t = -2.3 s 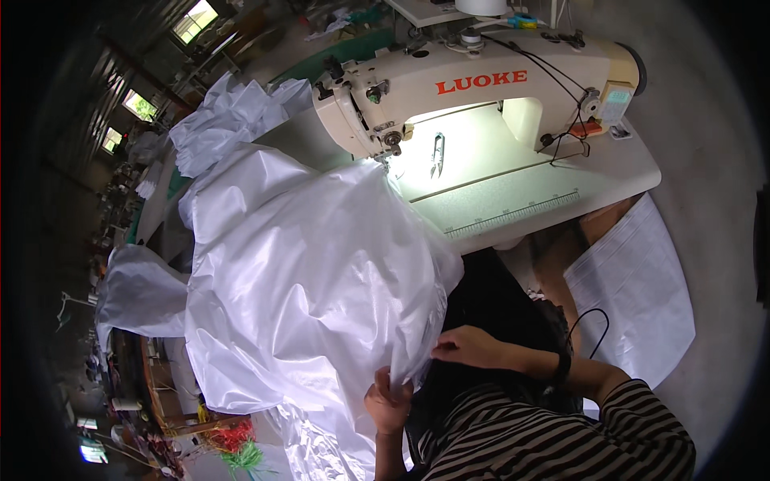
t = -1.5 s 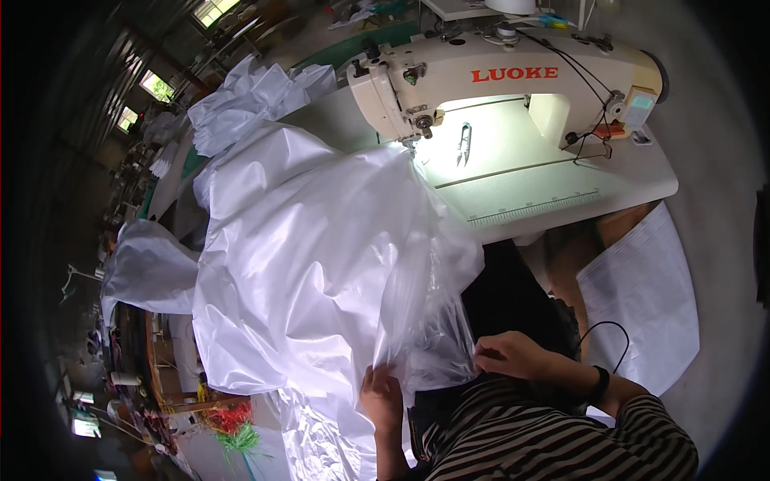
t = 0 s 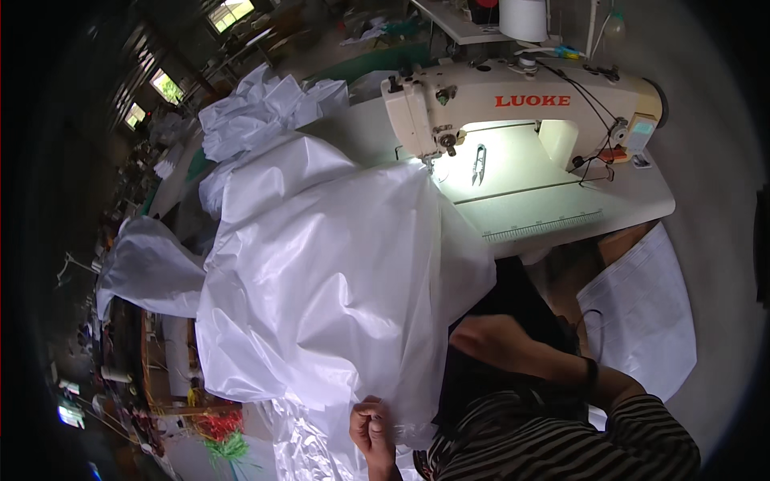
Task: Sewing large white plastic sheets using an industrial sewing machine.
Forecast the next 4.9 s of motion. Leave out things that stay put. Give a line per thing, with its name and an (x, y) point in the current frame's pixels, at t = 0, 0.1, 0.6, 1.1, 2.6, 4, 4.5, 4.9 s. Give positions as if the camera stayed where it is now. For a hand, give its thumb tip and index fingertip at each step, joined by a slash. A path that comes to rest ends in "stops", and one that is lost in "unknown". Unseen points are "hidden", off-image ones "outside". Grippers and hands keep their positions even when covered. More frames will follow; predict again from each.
large white plastic sheet with clear liner: (331, 277) (334, 278) (334, 292) (291, 319) (333, 297) (344, 284) (353, 283) (344, 278)
left hand: (383, 417)/(385, 408) (385, 426)/(380, 406) (313, 430)/(306, 424) (230, 345)/(216, 324) (335, 422)/(333, 415) (460, 391)/(452, 375) (431, 422)/(432, 406) (357, 408)/(358, 397)
right hand: (450, 361)/(446, 354) (451, 370)/(444, 365) (460, 361)/(453, 369) (422, 340)/(418, 340) (401, 402)/(388, 381) (485, 416)/(490, 411) (450, 453)/(451, 442) (500, 324)/(501, 307)

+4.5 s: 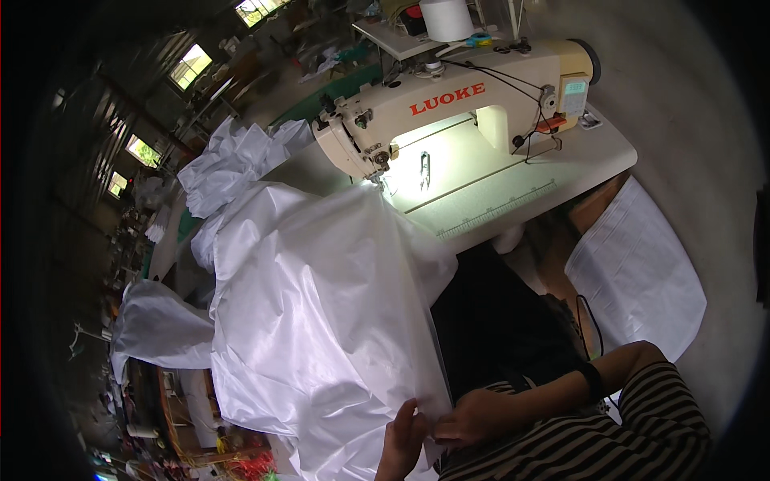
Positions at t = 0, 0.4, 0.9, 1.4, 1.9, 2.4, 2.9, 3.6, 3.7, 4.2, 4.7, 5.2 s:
large white plastic sheet with clear liner: (322, 307) (317, 305) (324, 299) (318, 297) (321, 300) (324, 307) (320, 302) (309, 281) (307, 281) (302, 265) (322, 283) (322, 289)
left hand: (424, 420)/(422, 405) (352, 419)/(352, 409) (344, 413)/(344, 401) (399, 414)/(397, 405) (406, 410)/(400, 405) (450, 404)/(449, 398) (449, 389)/(447, 389) (420, 326)/(419, 325) (414, 302)/(413, 303) (391, 263)/(381, 246) (399, 347)/(372, 331) (385, 345)/(385, 344)
right hand: (447, 446)/(446, 435) (470, 316)/(468, 300) (415, 348)/(408, 329) (449, 303)/(453, 287) (483, 389)/(473, 382) (474, 422)/(475, 411) (426, 351)/(418, 357) (415, 268)/(408, 239) (412, 259)/(406, 235) (415, 227)/(413, 208) (508, 315)/(516, 309) (423, 340)/(423, 331)

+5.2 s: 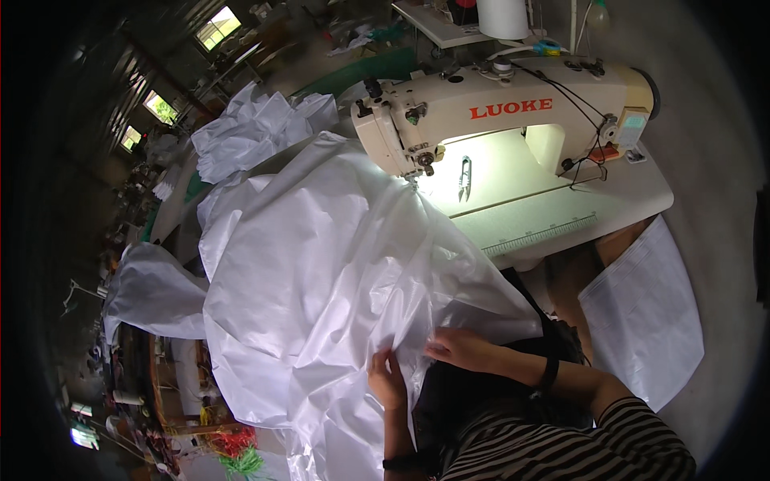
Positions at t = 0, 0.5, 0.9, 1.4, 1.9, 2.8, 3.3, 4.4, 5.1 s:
large white plastic sheet with clear liner: (331, 289) (328, 293) (328, 293) (329, 298) (330, 299) (341, 311) (338, 309) (329, 298) (318, 284)
left hand: (390, 354)/(390, 352) (382, 385)/(383, 375) (373, 382)/(370, 374) (372, 382)/(369, 379) (418, 346)/(390, 336) (458, 440)/(449, 406) (430, 421)/(422, 403) (463, 412)/(467, 408) (459, 365)/(461, 361)
right hand: (431, 355)/(432, 344) (467, 370)/(463, 363) (515, 367)/(503, 357) (532, 393)/(531, 399) (536, 396)/(533, 398) (470, 460)/(474, 451) (535, 320)/(543, 306) (451, 381)/(437, 344) (430, 280)/(432, 248)

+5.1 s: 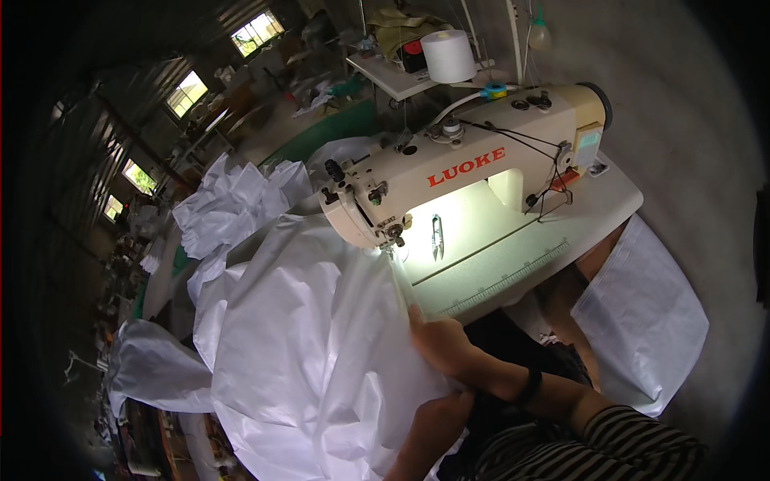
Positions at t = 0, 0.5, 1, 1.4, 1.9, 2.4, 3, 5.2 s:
large white plastic sheet with clear liner: (319, 355) (322, 356) (316, 342) (300, 336) (300, 330) (297, 334) (300, 335) (296, 358)
left hand: (464, 408)/(466, 404) (441, 379)/(447, 372) (334, 326)/(312, 306) (312, 286)/(292, 270) (383, 305)/(371, 281) (400, 296)/(394, 274) (406, 302)/(404, 285) (251, 430)/(237, 419)
right hand: (423, 334)/(421, 304) (426, 324)/(421, 295) (428, 332)/(418, 304) (405, 296)/(397, 278) (410, 288)/(402, 267) (411, 243)/(416, 243) (432, 236)/(426, 234) (376, 388)/(373, 378)

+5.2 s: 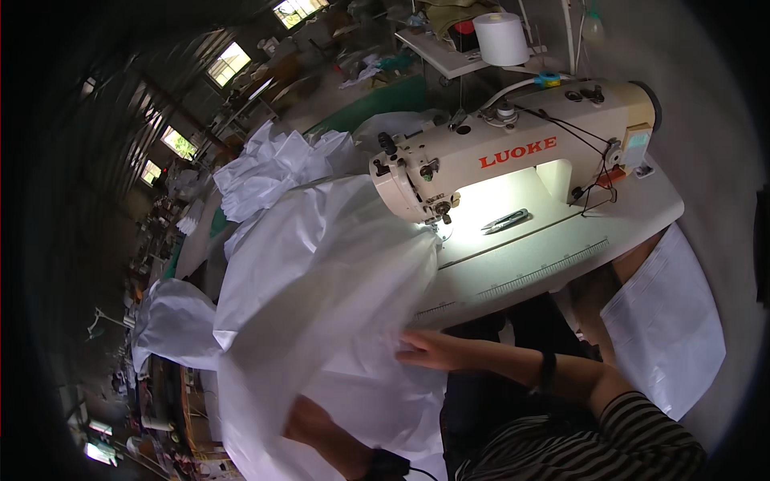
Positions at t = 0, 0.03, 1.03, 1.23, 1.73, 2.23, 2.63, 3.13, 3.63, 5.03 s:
large white plastic sheet with clear liner: (331, 325) (331, 320) (308, 332) (344, 318) (358, 325) (369, 328) (376, 327) (358, 339) (363, 343) (376, 340)
left hand: (277, 391)/(264, 380) (285, 398)/(274, 377) (367, 399)/(357, 367) (392, 382)/(389, 350) unknown
right hand: (404, 362)/(402, 351) (395, 366)/(391, 356) (415, 416)/(415, 418) (505, 419)/(499, 423) (500, 410)/(501, 423) (516, 402)/(518, 415) (495, 320)/(494, 314) (393, 318)/(391, 326) (472, 318)/(462, 329) (473, 415)/(464, 399)

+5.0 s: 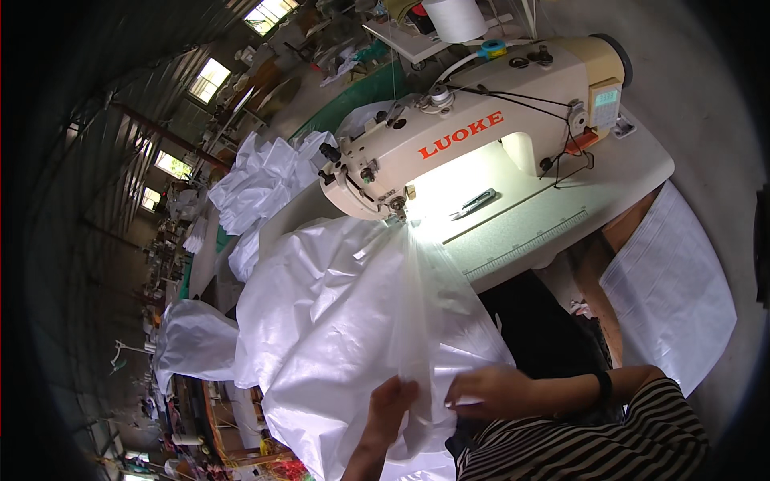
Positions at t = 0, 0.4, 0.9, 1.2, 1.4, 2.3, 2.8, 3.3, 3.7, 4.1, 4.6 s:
large white plastic sheet with clear liner: (355, 337) (351, 339) (350, 335) (352, 331) (353, 333) (353, 317) stops
left hand: (418, 387)/(422, 385) (399, 388)/(400, 387) (397, 395)/(394, 397) (464, 395)/(453, 398) (475, 386)/(470, 383) (418, 260)/(417, 245) (421, 256)/(419, 241) (418, 253)/(417, 234) (420, 251)/(418, 231) (420, 253)/(417, 235) (420, 263)/(420, 239)
right hand: (455, 405)/(446, 389) (446, 360)/(445, 367) (447, 371)/(436, 354) (458, 352)/(445, 354) (461, 347)/(460, 349) (429, 225)/(433, 217) (428, 230)/(426, 221) (444, 252)/(452, 240) (440, 261)/(437, 250) (437, 246)/(439, 242) (435, 236)/(427, 229)

